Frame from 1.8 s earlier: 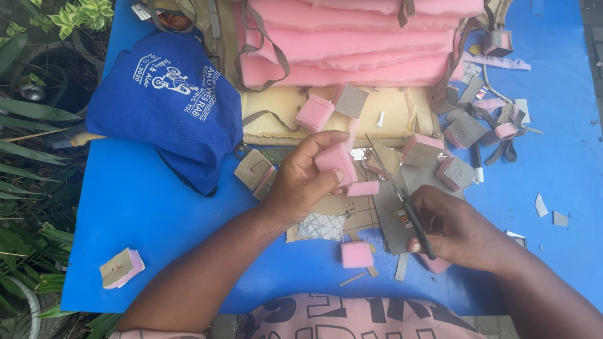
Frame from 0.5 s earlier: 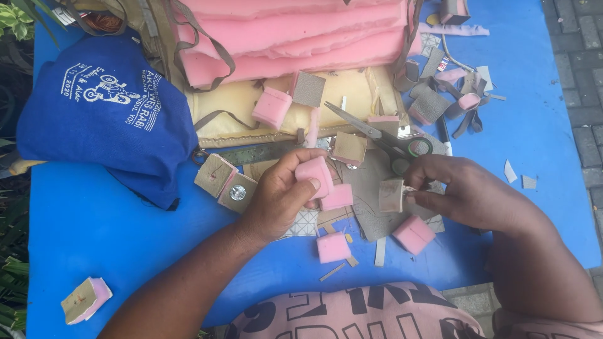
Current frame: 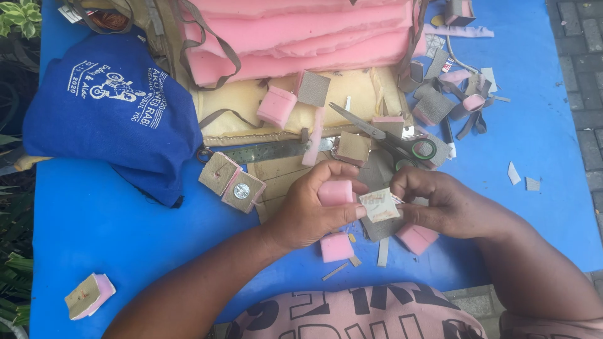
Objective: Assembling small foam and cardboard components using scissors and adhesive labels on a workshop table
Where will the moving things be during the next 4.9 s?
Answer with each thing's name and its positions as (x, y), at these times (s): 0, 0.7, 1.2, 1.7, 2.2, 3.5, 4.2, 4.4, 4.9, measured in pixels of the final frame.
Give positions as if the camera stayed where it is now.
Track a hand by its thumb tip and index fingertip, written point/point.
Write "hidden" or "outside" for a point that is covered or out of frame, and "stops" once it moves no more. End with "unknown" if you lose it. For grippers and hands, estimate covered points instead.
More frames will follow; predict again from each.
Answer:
pink foam block: (335, 193) (349, 195) (361, 196) (367, 206) (365, 206) (367, 203) (362, 195) stops
razor blade in printed paper wrapper: (397, 200) (394, 196) (393, 197) (390, 207) (396, 210) (392, 212) (386, 214) (404, 195) (399, 196)
small tan cardboard square: (379, 205) (366, 208) hidden hidden hidden hidden hidden (367, 211) hidden
left hand: (364, 212)/(355, 178) (351, 201)/(355, 166) (359, 216)/(361, 171) (370, 222)/(369, 187) (365, 216)/(367, 184) (364, 210)/(366, 185) (360, 207)/(362, 179) (356, 211)/(359, 176) (357, 215)/(360, 180)
right hand: (395, 209)/(397, 208) (394, 198)/(387, 202) (387, 198)/(384, 199) (382, 202)/(380, 208) (398, 197)/(389, 208) (390, 202)/(388, 214) (389, 223)/(383, 225) (405, 212)/(398, 193) (406, 202)/(391, 199)

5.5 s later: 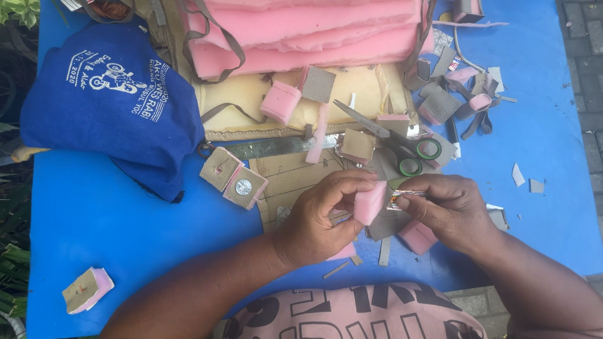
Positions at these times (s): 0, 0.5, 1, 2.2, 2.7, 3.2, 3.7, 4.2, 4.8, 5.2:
pink foam block: (369, 202) (373, 206) (376, 212) (365, 205) (374, 224) (372, 223) (357, 198) (364, 200) (370, 210) (365, 203)
razor blade in printed paper wrapper: (403, 200) (404, 200) (405, 198) (395, 177) (387, 184) (390, 178) (394, 185) (395, 197) (396, 196) (401, 196)
left hand: (364, 212)/(370, 187) (370, 215)/(375, 192) (374, 218)/(381, 196) (358, 224)/(367, 184) (366, 242)/(375, 203) (368, 241)/(375, 205) (351, 218)/(355, 185) (354, 210)/(366, 186) (362, 212)/(374, 198) (358, 206)/(367, 193)
right hand: (400, 197)/(393, 195) (397, 198)/(394, 198) (400, 193)/(400, 204) (406, 197)/(397, 176) (393, 181)/(385, 179) (390, 181)/(382, 164) (387, 186)/(386, 184) (391, 194)/(387, 199) (390, 194)/(389, 196) (398, 193)/(397, 198)

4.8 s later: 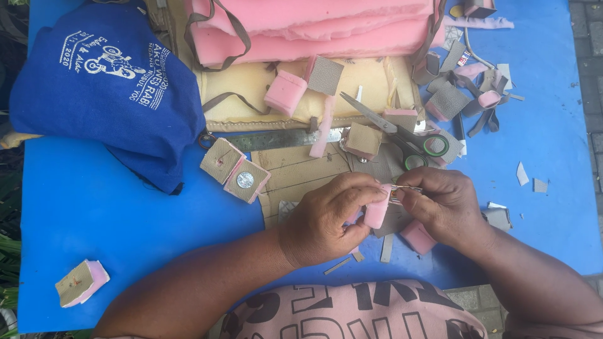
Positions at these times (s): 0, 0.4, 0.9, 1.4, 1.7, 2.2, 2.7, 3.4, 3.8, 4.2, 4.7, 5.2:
pink foam block: (377, 207) (372, 200) (365, 182) (365, 196) (370, 198) (364, 197) (346, 173) (348, 167) (362, 177) (371, 191) (370, 188) (373, 184)
razor blade in printed paper wrapper: (401, 194) (408, 193) (427, 187) (404, 213) (394, 223) (388, 207) hidden hidden hidden hidden hidden hidden
small tan cardboard square: hidden hidden (377, 203) hidden hidden hidden (374, 195) (395, 191) (408, 188) (390, 204) (382, 199) (380, 198)
left hand: (368, 209)/(382, 195) (364, 203)/(375, 190) (361, 200)/(365, 160) (357, 206)/(377, 168) (364, 213)/(382, 175) (350, 213)/(373, 180) (336, 187)/(354, 148) (341, 180)/(347, 140) (350, 186)/(360, 153) (358, 197)/(371, 174) (359, 198)/(372, 176) (369, 205)/(377, 181)
right hand: (396, 191)/(394, 193) (404, 190)/(403, 195) (426, 186)/(421, 191) (403, 218)/(398, 203) (388, 210)/(383, 213) (392, 197)/(388, 201) (406, 185)/(401, 176) (379, 190)/(365, 180) (416, 180)/(414, 171) (396, 190)/(391, 187) (384, 186)/(384, 183) (384, 185)/(389, 174)

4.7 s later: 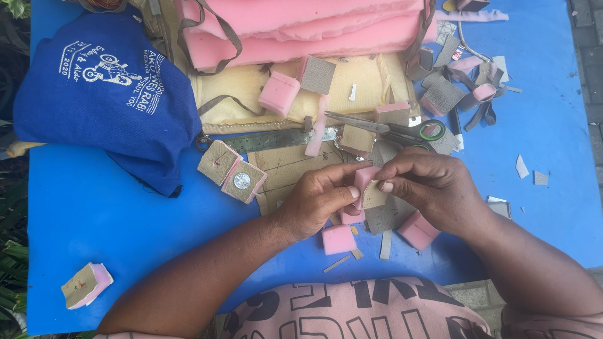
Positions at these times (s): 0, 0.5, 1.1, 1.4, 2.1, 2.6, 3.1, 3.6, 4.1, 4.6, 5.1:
pink foam block: (365, 185) (366, 180) (370, 181) (370, 177) (390, 172) (320, 163) (333, 169) (333, 170) (332, 171) (334, 171) (336, 181)
small tan cardboard square: (374, 195) (372, 193) (368, 193) (367, 188) (376, 169) hidden hidden hidden hidden hidden hidden
small pink foam piece: (352, 217) (352, 217) (352, 217) (352, 217) (352, 217) (352, 217) (364, 197) (372, 187) (362, 189) (356, 190) (355, 215)
dark grey covered block: (498, 209) (498, 209) (498, 209) (498, 209) (498, 209) (498, 209) (498, 209) (498, 209) (495, 203) (465, 176) (465, 176)
left hand: (354, 195)/(367, 172) (363, 201)/(371, 177) (356, 184)/(360, 176) (361, 182)/(360, 172) (346, 172)/(351, 157) (304, 159)/(324, 142) (324, 172)/(344, 148) (332, 173)/(348, 152) (330, 174)/(348, 156) (332, 176)/(346, 157) (339, 178)/(351, 163)
right hand: (376, 181)/(376, 178) (377, 180)/(381, 170) (370, 200)/(370, 164) (365, 203)/(366, 156) (389, 184)/(398, 160) (420, 148)/(420, 143) (462, 143)/(449, 129) (487, 153)/(475, 146) (479, 221)/(481, 189) (517, 103)/(512, 92) (423, 101)/(427, 84)

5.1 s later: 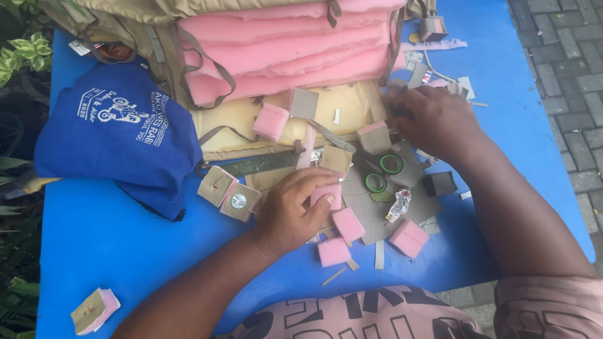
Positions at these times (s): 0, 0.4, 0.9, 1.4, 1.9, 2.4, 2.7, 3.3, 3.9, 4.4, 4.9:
black and green scissors: (358, 154) (331, 148) (339, 155) (356, 155) (380, 146) (396, 172) (365, 155) (336, 157) (364, 197) (357, 196) (374, 190)
grey strip with patterned white backing: (296, 232) (296, 232) (308, 232) (312, 204) (307, 173) (304, 178) (328, 202) (330, 196) (294, 151) (324, 159) (342, 148)
left hand: (328, 193)/(337, 179) (288, 165)/(299, 155) (306, 240)/(308, 218) (311, 214)/(318, 190) (305, 166)/(309, 163) (316, 181)/(303, 173) (319, 194)/(331, 205) (321, 195)/(325, 184) (294, 163)/(286, 150) (321, 172)/(308, 156) (342, 159)/(325, 132)
right hand: (400, 121)/(402, 106) (343, 189)/(337, 162) (350, 170)/(344, 149) (406, 163)/(409, 159) (412, 161)/(424, 154) (423, 198)/(418, 194) (359, 201)/(367, 176) (339, 190)/(350, 174) (379, 243)/(397, 231) (370, 236)/(392, 226) (372, 227)/(384, 220)

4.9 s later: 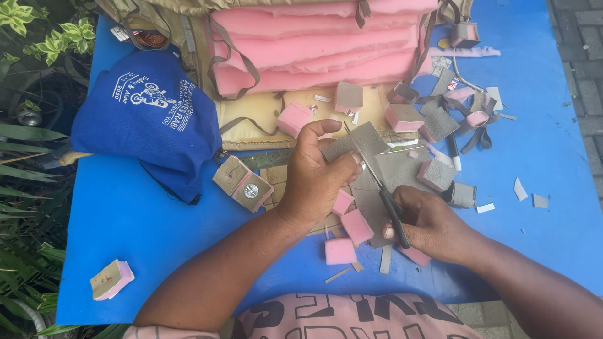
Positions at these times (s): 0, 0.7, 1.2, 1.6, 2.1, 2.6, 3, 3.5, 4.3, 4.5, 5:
black and green scissors: (383, 190) (380, 185) (389, 193) (392, 183) (391, 182) (390, 178) (394, 184) (396, 186) (413, 161) (401, 154) (391, 158)
grey strip with patterned white backing: (354, 146) (358, 149) (356, 169) (364, 165) (358, 154) (361, 159) (363, 161) (366, 172) (365, 163) (355, 157) (348, 153)
left hand: (353, 157)/(340, 130) (353, 163)/(339, 114) (361, 184)/(370, 144) (367, 174)/(372, 144) (369, 163)/(370, 156) (356, 151)/(366, 148) (376, 171)/(371, 167) (380, 188)/(370, 185) (360, 170)/(372, 158) (346, 162)/(361, 141) (352, 158)/(354, 134)
right hand: (378, 228)/(391, 223) (385, 229)/(389, 223) (438, 246)/(414, 246) (445, 236)/(413, 242) (437, 230)/(408, 231) (430, 224)/(402, 232) (443, 234)/(403, 245) (443, 234)/(414, 245) (413, 206)/(429, 191) (423, 192)/(439, 183) (428, 183)/(431, 185)

